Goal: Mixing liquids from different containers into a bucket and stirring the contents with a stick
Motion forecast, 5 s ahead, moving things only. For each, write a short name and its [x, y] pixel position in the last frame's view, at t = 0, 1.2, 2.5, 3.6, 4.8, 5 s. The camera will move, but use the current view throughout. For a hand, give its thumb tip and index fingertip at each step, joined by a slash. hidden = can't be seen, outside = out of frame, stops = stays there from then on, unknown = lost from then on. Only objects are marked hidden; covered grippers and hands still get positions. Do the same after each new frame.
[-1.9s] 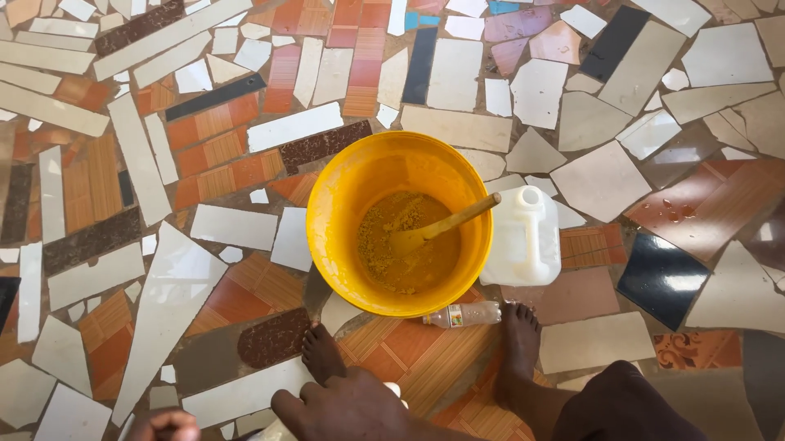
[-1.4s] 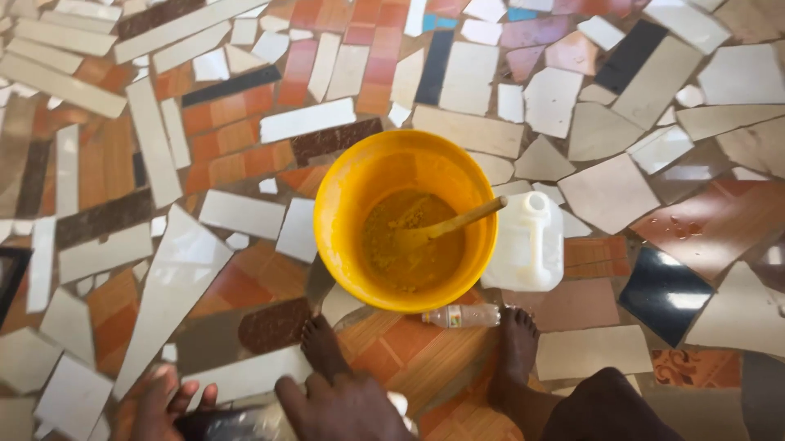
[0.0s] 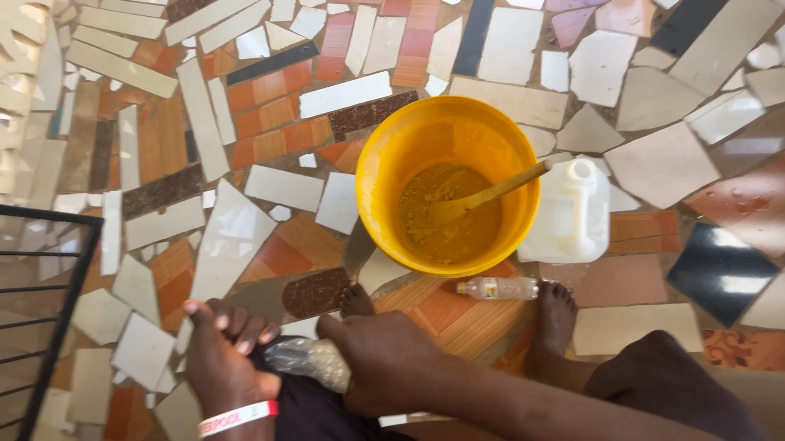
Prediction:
clear plastic bottle with olive-gold label: [331, 366] [354, 359] [429, 312] [413, 298] [428, 237] [427, 238]
left hand: [180, 302]/[219, 324] [189, 291]/[233, 310] [278, 159]/[343, 174] [302, 145]/[350, 154] [368, 202]/[384, 177] [371, 194]/[382, 188]
right hand: [352, 386]/[338, 342] [360, 393]/[342, 336] [426, 334]/[398, 307] [402, 308]/[406, 275] [414, 262]/[431, 223] [420, 263]/[433, 223]

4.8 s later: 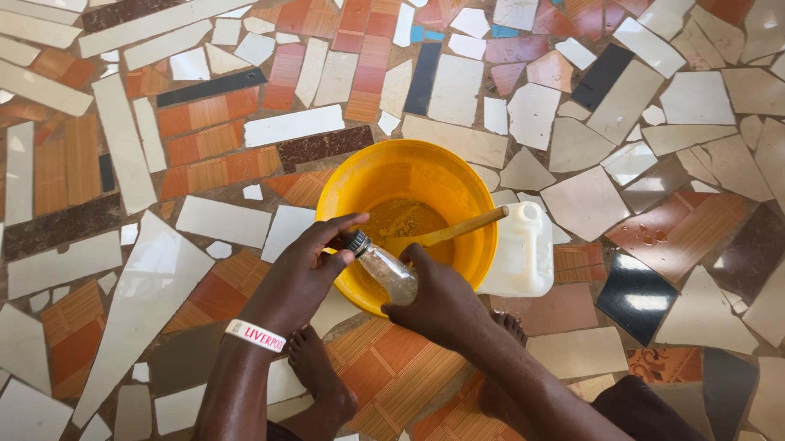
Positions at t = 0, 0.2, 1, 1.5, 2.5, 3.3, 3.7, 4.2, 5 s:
clear plastic bottle with olive-gold label: [402, 287] [401, 288] [425, 308] [406, 319] [377, 279] [391, 252] [413, 230] [423, 227] [435, 204]
black bottle cap: [357, 241] [351, 244] [333, 231] [358, 252] [363, 261] [361, 240] [326, 208] [331, 208] [336, 209]
left hand: [347, 255]/[361, 226] [350, 245]/[356, 236] [335, 243]/[333, 228] [355, 265]/[367, 248] [361, 273]/[369, 259] [365, 247]/[374, 230] [335, 216]/[340, 196] [335, 214]/[343, 194] [340, 219]/[344, 195]
right hand: [389, 314]/[403, 271] [396, 316]/[406, 271] [385, 286]/[417, 268] [380, 273]/[393, 283] [379, 281]/[379, 247] [380, 289]/[392, 237] [404, 250]/[422, 209] [423, 244]/[439, 200] [439, 221]/[454, 179]

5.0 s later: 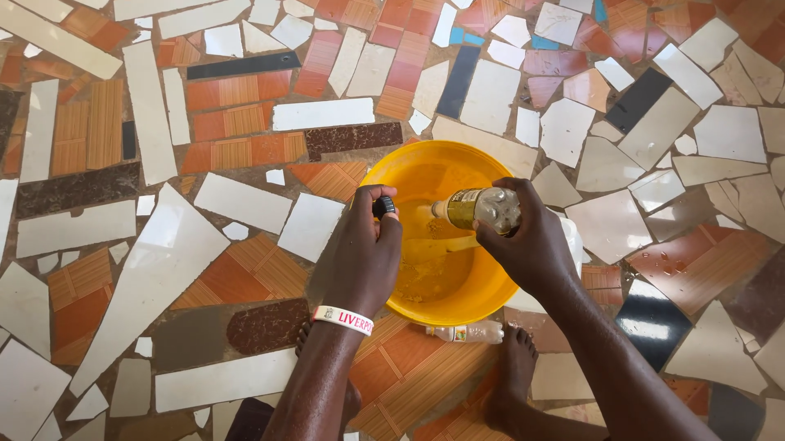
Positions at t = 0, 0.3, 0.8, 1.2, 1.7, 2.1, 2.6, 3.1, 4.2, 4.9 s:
clear plastic bottle with olive-gold label: [476, 209] [478, 208] [464, 212] [457, 219] [450, 226] [449, 225] [451, 225] [450, 220] [460, 244] [465, 248]
right hand: [480, 227]/[497, 185] [481, 225]/[498, 184] [471, 225]/[486, 184] [463, 234]/[475, 190] [453, 243]/[467, 199] [453, 240]/[467, 198] [455, 238]/[469, 196] [455, 237]/[470, 192] [474, 253]/[481, 223] [475, 265]/[478, 228]

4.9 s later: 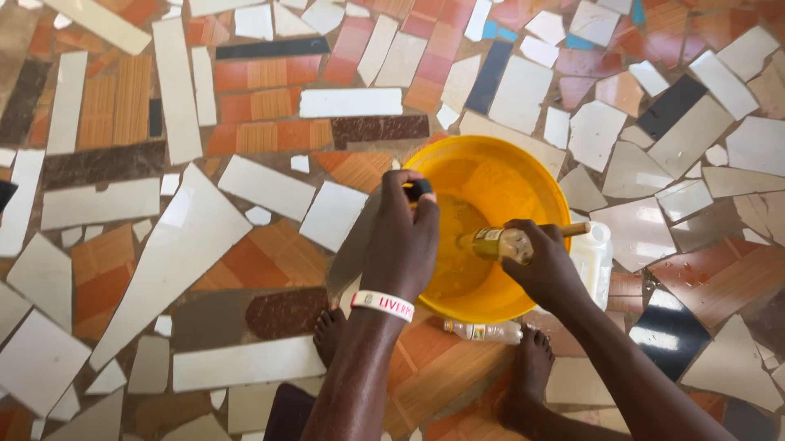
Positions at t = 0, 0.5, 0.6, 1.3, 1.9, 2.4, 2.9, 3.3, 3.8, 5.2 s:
clear plastic bottle with olive-gold label: [494, 244] [491, 244] [490, 238] [500, 233] [488, 231] [496, 227] [489, 224] [529, 200] [554, 218] [551, 194]
black bottle cap: [418, 189] [400, 186] [403, 183] [414, 188] [414, 191] [421, 197] [423, 190] [413, 195] [402, 201] [428, 211]
left hand: [427, 196]/[420, 178] [409, 192]/[403, 177] [412, 192]/[405, 177] [423, 194]/[415, 179] [423, 196]/[418, 182] [429, 206]/[422, 188] [427, 202]/[425, 181] [402, 195]/[403, 192] [410, 206]/[400, 193] [423, 214]/[423, 199]
right hand: [504, 261]/[508, 225] [502, 257]/[508, 223] [501, 257]/[507, 223] [510, 259]/[512, 220] [503, 254]/[509, 217] [499, 250]/[512, 210] [504, 241]/[513, 207] [581, 195]/[573, 172] [532, 242]/[537, 200] [602, 194]/[588, 156]

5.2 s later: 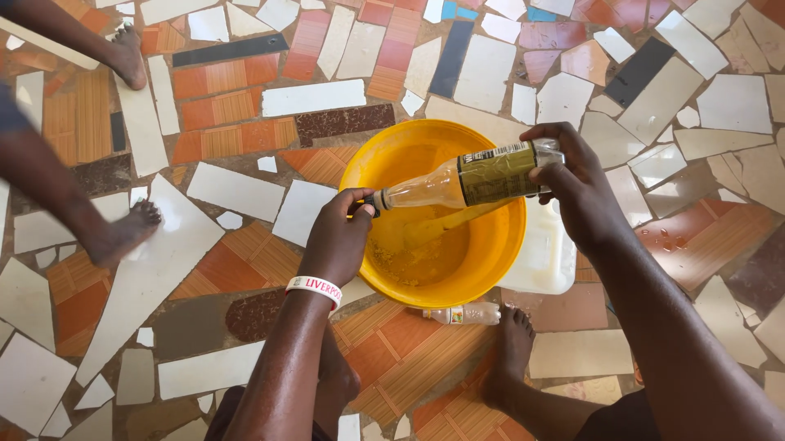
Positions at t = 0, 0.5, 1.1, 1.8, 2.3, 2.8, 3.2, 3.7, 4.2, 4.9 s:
clear plastic bottle with olive-gold label: [472, 179] [475, 187] [464, 193] [456, 202] [420, 383] [413, 323] stops
black bottle cap: [373, 203] [375, 202] [368, 184] [365, 184] [377, 403] hidden hidden hidden hidden hidden
white plastic jerrycan: [540, 249] [540, 249] [540, 249] [540, 249] [540, 249] [540, 249] [532, 246] [541, 250] [561, 245] [561, 245]
left hand: [365, 207]/[370, 192] [370, 210]/[377, 188] [366, 201]/[372, 167] [356, 188]/[362, 159] [350, 203]/[347, 182] [376, 229]/[357, 185] [383, 232]/[361, 194] [375, 224]/[355, 192] [367, 235]/[341, 207] [354, 250]/[340, 246]
right hand: [536, 175]/[526, 136] [537, 152]/[522, 166] [528, 149]/[510, 189] [514, 169]/[493, 213] [424, 370]/[456, 341] [547, 292]/[557, 296] [548, 239]/[556, 245] [568, 226]/[566, 248] [557, 189]/[582, 168] [512, 253]/[503, 227]

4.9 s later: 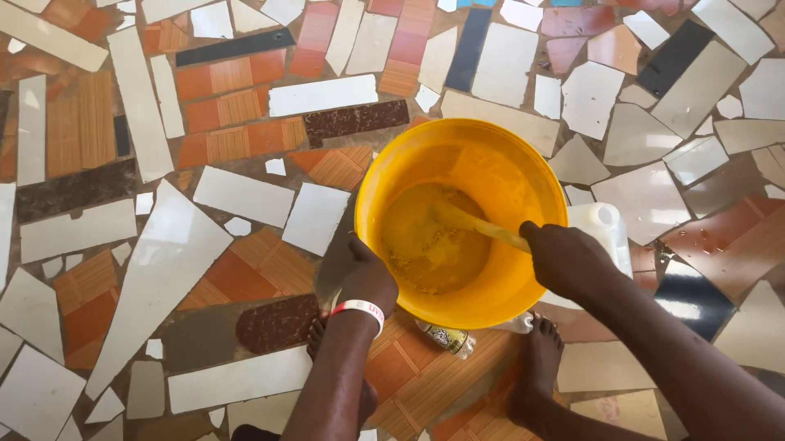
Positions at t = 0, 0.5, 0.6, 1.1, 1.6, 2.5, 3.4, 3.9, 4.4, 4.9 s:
wooden stirring stick: [491, 230] [483, 218] [485, 213] [466, 269] [476, 224] [491, 246] [446, 277] [456, 282] [482, 298] [460, 298]
left hand: [369, 258]/[353, 251] [357, 262]/[352, 260] [366, 270]/[345, 250] [368, 274]/[340, 242] [364, 264]/[349, 241] [366, 273]/[339, 236] [371, 266]/[341, 232] [381, 276]/[342, 239] [381, 271]/[346, 234] [383, 270]/[349, 232]
right hand: [538, 260]/[528, 231] [529, 265]/[506, 237] [523, 262]/[508, 239] [513, 277]/[489, 266] [516, 247]/[502, 232] [524, 275]/[512, 250] [499, 275]/[477, 246] [492, 287]/[485, 277] [515, 285]/[513, 276] [498, 292]/[501, 291]

